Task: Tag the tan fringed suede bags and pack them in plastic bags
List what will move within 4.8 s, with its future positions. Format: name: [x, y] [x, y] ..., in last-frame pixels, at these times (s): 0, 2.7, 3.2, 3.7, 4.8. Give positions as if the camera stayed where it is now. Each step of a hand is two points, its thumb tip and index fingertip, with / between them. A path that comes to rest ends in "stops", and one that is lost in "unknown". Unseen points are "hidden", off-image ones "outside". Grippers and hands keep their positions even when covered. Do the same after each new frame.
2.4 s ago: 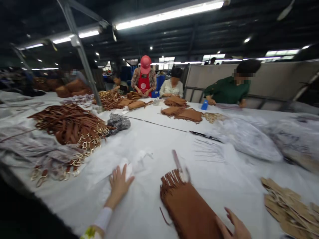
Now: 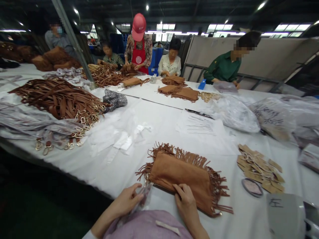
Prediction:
tan fringed suede bag: [181, 177] hidden [182, 183] stops
kraft paper hang tag: hidden [296, 178] [216, 181] [189, 188] [174, 187]
right hand: [179, 192]/[173, 185] outside/[308, 161] [220, 169]/[216, 170] [164, 180]/[163, 180] [147, 179]/[145, 184]

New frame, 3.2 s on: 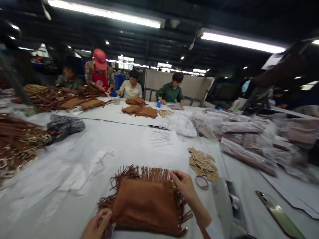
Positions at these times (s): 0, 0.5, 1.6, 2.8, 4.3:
kraft paper hang tag: [169, 186] [152, 204] [137, 210] hidden hidden
left hand: [115, 208]/[112, 215] [103, 211]/[106, 219] [104, 216]/[102, 226] [107, 204]/[108, 206] [99, 203]/[101, 198]
right hand: [170, 173]/[169, 175] [126, 207]/[127, 207] [106, 215]/[104, 223] [105, 201]/[108, 206] [103, 209]/[100, 210]

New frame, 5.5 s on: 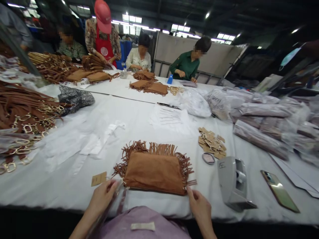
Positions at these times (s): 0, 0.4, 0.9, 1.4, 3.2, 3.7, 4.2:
tan fringed suede bag: [154, 171] [156, 171] [155, 166] [155, 164] hidden hidden [160, 169]
kraft paper hang tag: [99, 179] [105, 177] [111, 177] hidden hidden hidden [120, 176]
left hand: [118, 182]/[119, 184] [132, 176]/[131, 182] [135, 164]/[134, 164] [133, 166]/[134, 167] unknown
right hand: [188, 186]/[187, 192] [186, 185]/[186, 185] [183, 181]/[183, 195] [175, 170]/[172, 168] unknown

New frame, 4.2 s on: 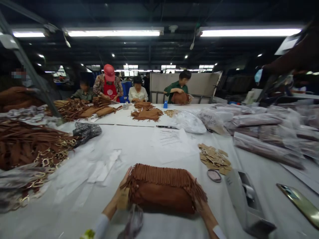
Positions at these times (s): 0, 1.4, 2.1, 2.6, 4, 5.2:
kraft paper hang tag: [123, 199] hidden [151, 182] [150, 181] [147, 183] [147, 183]
left hand: [137, 184]/[134, 167] [149, 175]/[152, 172] [150, 180]/[149, 172] [148, 179]/[147, 172] [143, 199]/[145, 199] [155, 218]/[152, 215]
right hand: [187, 187]/[185, 175] [155, 178]/[154, 174] [190, 191]/[192, 192] [189, 191]/[188, 192] [166, 202]/[167, 188] [166, 202]/[167, 189]

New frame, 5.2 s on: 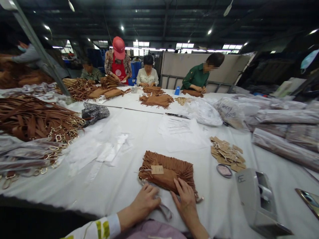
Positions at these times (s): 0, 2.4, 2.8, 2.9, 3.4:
small clear plastic sleeve: hidden [127, 135] [132, 128] [137, 136] [142, 142]
left hand: [162, 203]/[159, 200] [131, 132]/[129, 133] [133, 129]/[134, 131] [138, 135]/[137, 135] [138, 137]/[141, 137]

